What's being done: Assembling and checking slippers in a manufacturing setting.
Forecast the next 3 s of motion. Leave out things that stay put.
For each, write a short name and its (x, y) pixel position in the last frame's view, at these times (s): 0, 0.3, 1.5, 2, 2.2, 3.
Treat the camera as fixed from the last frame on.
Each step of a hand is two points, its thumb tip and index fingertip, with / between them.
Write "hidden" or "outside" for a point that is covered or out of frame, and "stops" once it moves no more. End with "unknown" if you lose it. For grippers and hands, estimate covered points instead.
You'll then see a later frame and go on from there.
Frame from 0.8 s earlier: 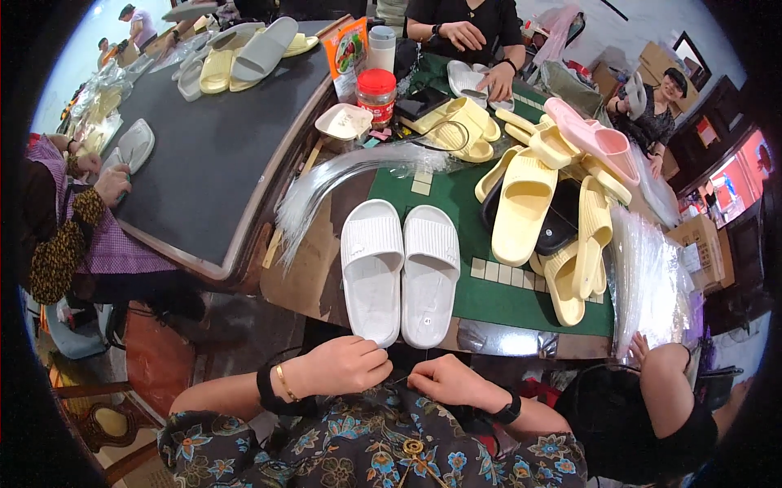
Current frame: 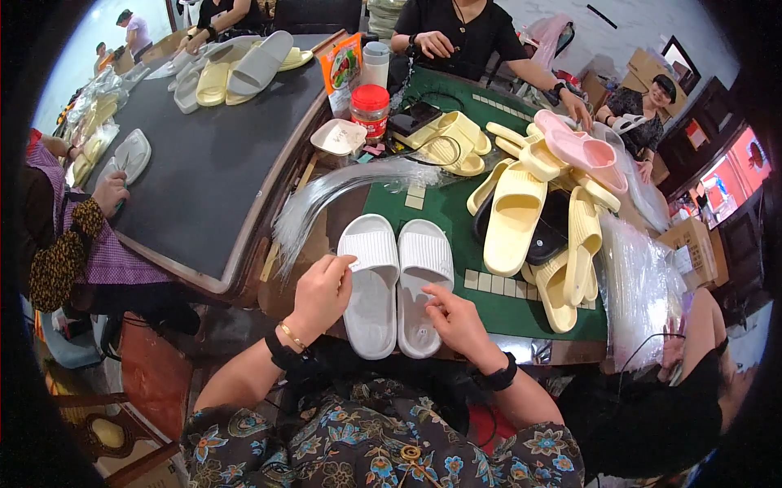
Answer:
thin clear plastic tie: (391, 283) (397, 296) (402, 231) (416, 213) (413, 225) (410, 227)
left hand: (351, 278)/(357, 265) (380, 317)/(386, 300) (350, 230)/(348, 229) (386, 210)/(379, 213) (409, 226)/(405, 227) (405, 226)/(402, 226)
right hand: (429, 311)/(425, 291) (417, 311)/(413, 297) (446, 234)/(450, 236) (451, 216)/(449, 216) (419, 228)/(419, 226) (416, 225)/(416, 227)

